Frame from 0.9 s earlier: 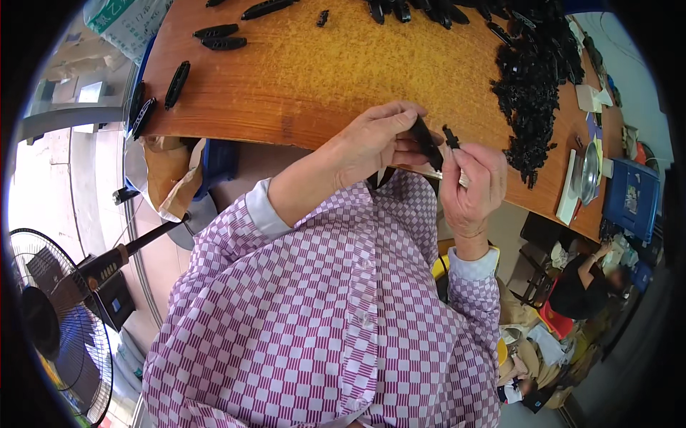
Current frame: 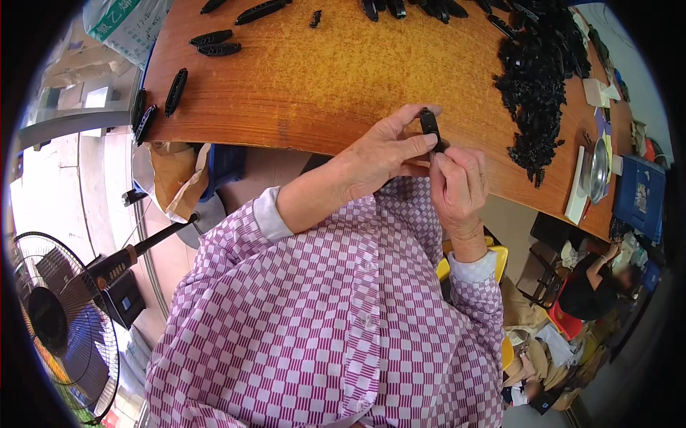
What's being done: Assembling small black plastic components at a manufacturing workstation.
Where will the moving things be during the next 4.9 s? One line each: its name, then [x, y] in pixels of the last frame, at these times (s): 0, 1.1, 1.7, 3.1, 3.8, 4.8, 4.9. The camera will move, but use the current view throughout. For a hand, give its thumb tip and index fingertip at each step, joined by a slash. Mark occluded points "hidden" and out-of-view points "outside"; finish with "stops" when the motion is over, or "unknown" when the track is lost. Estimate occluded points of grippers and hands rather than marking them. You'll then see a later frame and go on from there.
long black plastic shell: [430, 128] [315, 16] hidden [323, 74] [343, 64] [219, 17] [208, 9]
long black plastic shell: hidden outside outside [360, 39] [367, 50] [228, 3] [226, 5]
small black plastic clip: [315, 18] hidden [321, 22] hidden [387, 55] hidden hidden
left hand: [431, 134]/[440, 120] [322, 42]/[316, 3] outside [358, 49]/[367, 41] [380, 66]/[378, 59] [237, 7]/outside [222, 5]/[214, 2]
right hand: [437, 155]/[441, 155] [315, 32]/[308, 22] [325, 25]/[323, 15] [388, 58]/[388, 50] [389, 66]/[383, 52] [285, 9]/outside [282, 8]/outside

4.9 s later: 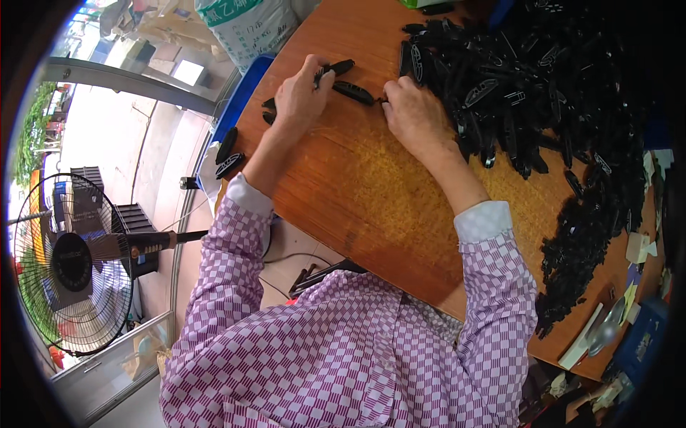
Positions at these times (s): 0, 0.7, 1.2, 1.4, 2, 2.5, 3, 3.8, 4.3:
long black plastic shell: [338, 88] [323, 98] [314, 104] stops
long black plastic shell: [404, 59] [410, 57] [419, 68] [426, 75] [456, 209] [444, 244] [455, 266] [501, 264] [516, 292]
small black plastic clip: [383, 101] [463, 178] [460, 216] [456, 209] [451, 241] hidden hidden hidden hidden
left hand: [334, 78]/[327, 68] [399, 66]/[392, 61] [409, 70]/[403, 64] [414, 82]/[409, 75] [438, 209]/[460, 191] [441, 262]/[453, 242] [453, 279]/[460, 257] [490, 283]/[508, 257] [514, 300]/[532, 287]
right hand: [388, 105]/[393, 96] [465, 176]/[467, 171] [465, 217]/[467, 215] [460, 212]/[462, 208] [472, 235]/[477, 232] [453, 265]/[456, 260] [465, 281]/[467, 278] [497, 278]/[505, 258] [535, 307]/[547, 297]

